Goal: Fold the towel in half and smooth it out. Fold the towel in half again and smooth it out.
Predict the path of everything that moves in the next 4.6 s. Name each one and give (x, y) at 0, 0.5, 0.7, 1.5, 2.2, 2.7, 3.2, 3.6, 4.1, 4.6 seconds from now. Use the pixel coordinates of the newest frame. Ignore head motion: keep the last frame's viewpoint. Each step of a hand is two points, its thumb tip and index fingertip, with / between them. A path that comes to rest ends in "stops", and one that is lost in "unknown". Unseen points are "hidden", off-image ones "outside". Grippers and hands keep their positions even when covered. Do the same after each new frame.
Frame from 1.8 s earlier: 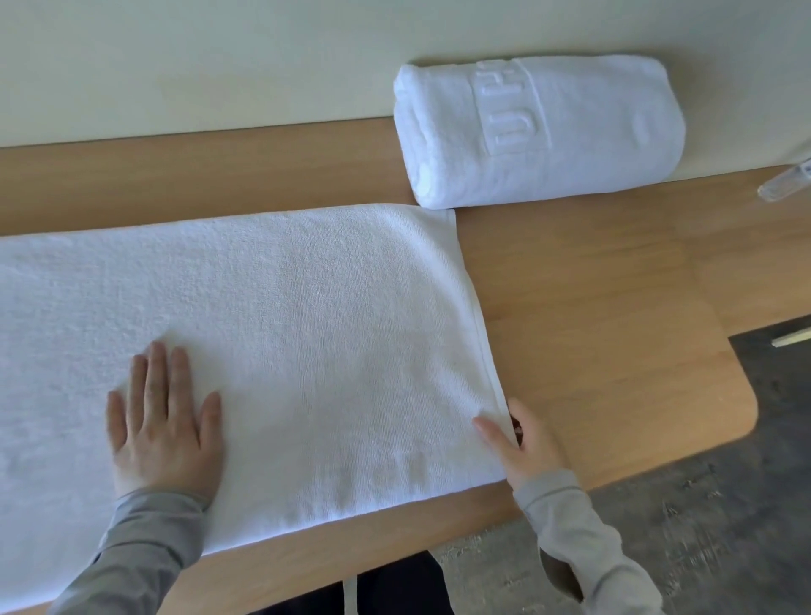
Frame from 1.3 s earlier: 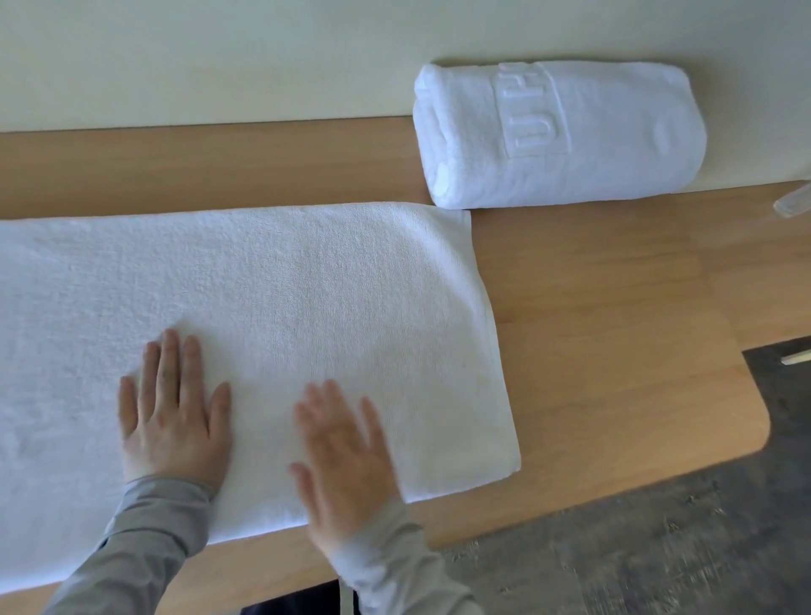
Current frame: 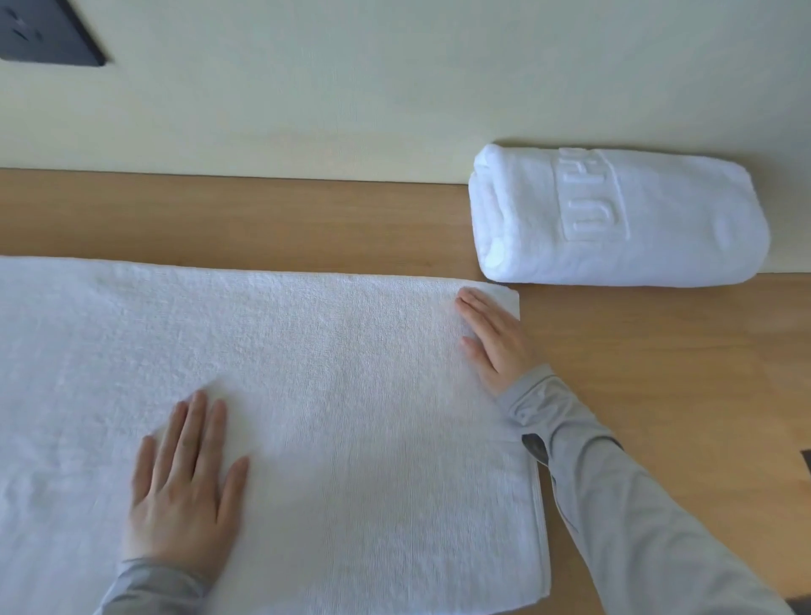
white embossed towel: (222, 431) (222, 431) (222, 431) (222, 431) (239, 460) (249, 471) (193, 458) (36, 472) outside outside
left hand: (246, 448)/(216, 402) (238, 452)/(212, 402) (236, 451)/(210, 403) (220, 527)/(113, 557) (498, 556)/(503, 580) (496, 585)/(484, 590) outside outside outside outside
right hand: (464, 334)/(458, 302) (472, 339)/(476, 298) (436, 412)/(437, 369) (448, 296)/(437, 259) (462, 320)/(439, 272) (477, 284)/(481, 278) (375, 216)/(366, 207) (71, 125)/(106, 150) outside outside

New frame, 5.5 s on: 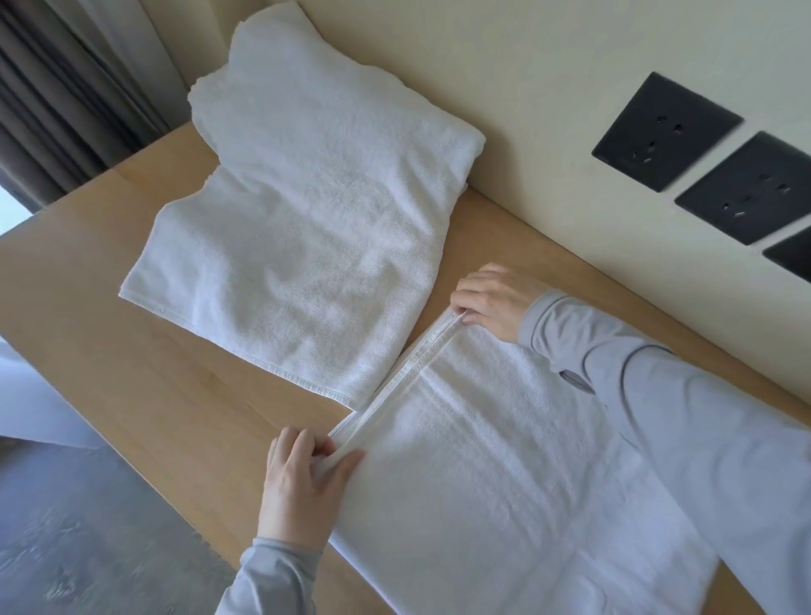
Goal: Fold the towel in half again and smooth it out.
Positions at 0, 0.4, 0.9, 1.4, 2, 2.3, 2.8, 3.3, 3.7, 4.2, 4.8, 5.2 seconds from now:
white embossed towel: (507, 476) (504, 479) (503, 477) (507, 473) (504, 471) (504, 471) (504, 471) (504, 471) (504, 471) (504, 471) (502, 489) (532, 516)
left hand: (354, 459)/(331, 462) (350, 448)/(324, 460) (359, 455)/(331, 461) (377, 447)/(364, 419) (398, 442)/(379, 404) (400, 441)/(379, 398) (403, 443)/(378, 397) (553, 560)/(490, 497) (556, 583)/(487, 521) outside/(545, 584) (398, 541)/(401, 600) (407, 540)/(404, 582)
right hand: (458, 313)/(463, 310) (468, 305)/(481, 306) (456, 304)/(474, 280) (481, 275)/(477, 262) (414, 442)/(395, 387) (507, 323)/(501, 280) (534, 452)/(521, 394) (559, 554)/(537, 489) (658, 472)/(642, 416) (679, 518)/(648, 447) (573, 350)/(588, 332) (619, 381)/(642, 335)

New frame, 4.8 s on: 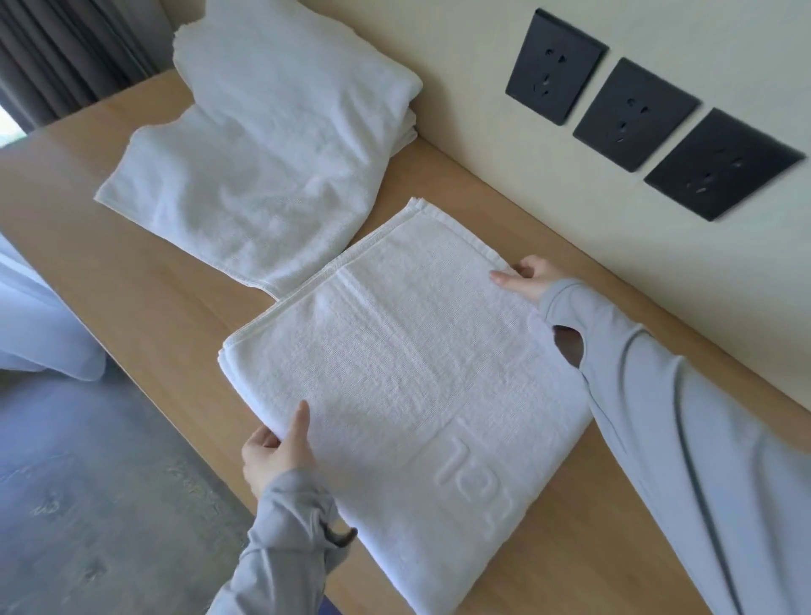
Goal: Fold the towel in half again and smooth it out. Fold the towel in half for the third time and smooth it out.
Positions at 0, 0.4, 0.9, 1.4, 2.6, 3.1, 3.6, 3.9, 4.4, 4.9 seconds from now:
white embossed towel: (412, 387) (425, 399) (522, 467) (515, 468) (600, 422) (572, 373) stops
left hand: (302, 404)/(295, 444) (299, 387)/(294, 422) (474, 317)/(457, 325) (467, 431)/(466, 377) (490, 353)/(497, 312) (520, 246)/(488, 250) (571, 256)/(557, 215) (603, 364)/(618, 316) (546, 325)/(551, 269) (448, 313)/(416, 265)
right hand: (488, 273)/(513, 267) (513, 289)/(550, 262) (659, 506)/(665, 519) (580, 511)/(608, 473) (745, 536)/(794, 527) (724, 379)/(718, 388) (739, 390)/(780, 387) (614, 368)/(637, 338) (663, 409)/(697, 387) (719, 515)/(746, 544)

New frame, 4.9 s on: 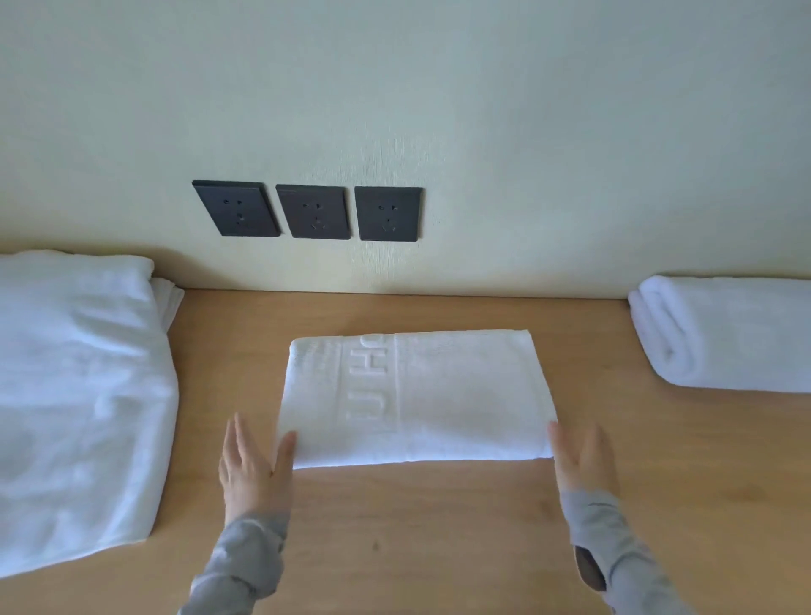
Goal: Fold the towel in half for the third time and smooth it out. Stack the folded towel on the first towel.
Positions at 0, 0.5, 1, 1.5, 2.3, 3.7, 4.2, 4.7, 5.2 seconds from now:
white embossed towel: (416, 397) (417, 396) (430, 419) (627, 370) outside (773, 318) (783, 300) stops
left hand: (288, 432)/(239, 413) (337, 395)/(348, 423) (353, 412)/(353, 428) (548, 344)/(525, 357) outside/(779, 322) (727, 253)/(661, 262) outside/(795, 255) outside (348, 170)/(208, 19)
right hand: (547, 422)/(579, 420) (492, 391)/(487, 422) unknown

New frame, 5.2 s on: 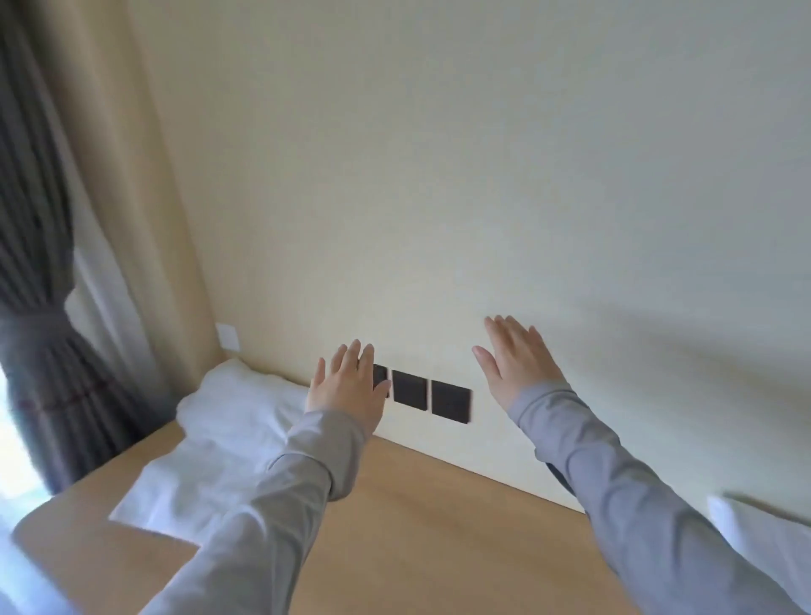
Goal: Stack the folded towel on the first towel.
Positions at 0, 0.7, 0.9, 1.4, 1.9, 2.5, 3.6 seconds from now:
white embossed towel: (222, 450) (222, 450) (222, 450) (222, 450) (235, 432) (229, 419) (256, 402)
left hand: (386, 370)/(369, 334) (94, 366)/(79, 337) (124, 354)/(114, 332) (175, 373)/(173, 369) (214, 401)/(208, 402) (209, 395)/(203, 405) (260, 328)/(258, 338)
right hand: (479, 345)/(486, 317) (202, 339)/(216, 315) (218, 335)/(231, 315) (283, 381)/(302, 373) (291, 415)/(304, 418) (284, 396)/(284, 401) (379, 401)/(373, 413)

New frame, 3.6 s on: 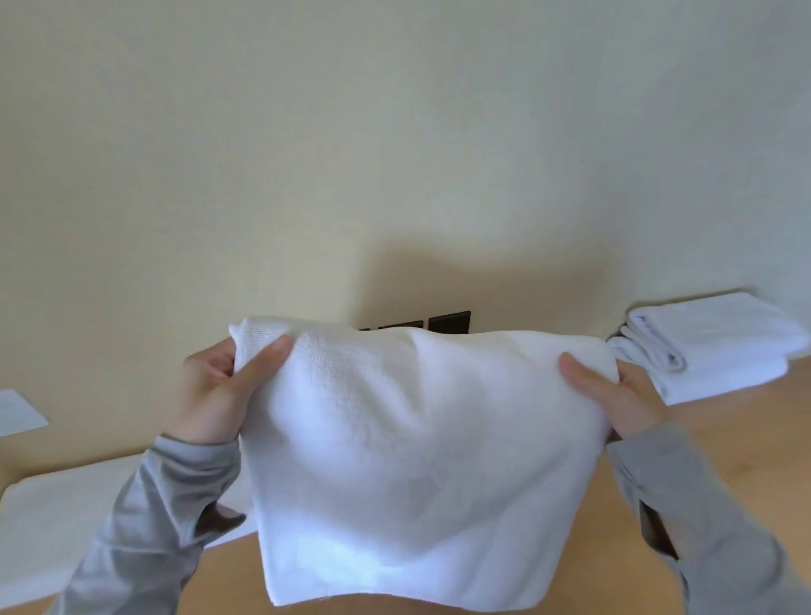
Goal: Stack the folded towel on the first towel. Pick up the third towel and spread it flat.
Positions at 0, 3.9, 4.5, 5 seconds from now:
white embossed towel: (418, 463) (482, 489) (478, 494) (528, 525)
left hand: (299, 347)/(275, 370) (381, 506)/(312, 518) (331, 584)/outside (356, 595)/outside
right hand: (557, 356)/(560, 373) (621, 385)/(607, 398) (668, 476)/(692, 475) unknown

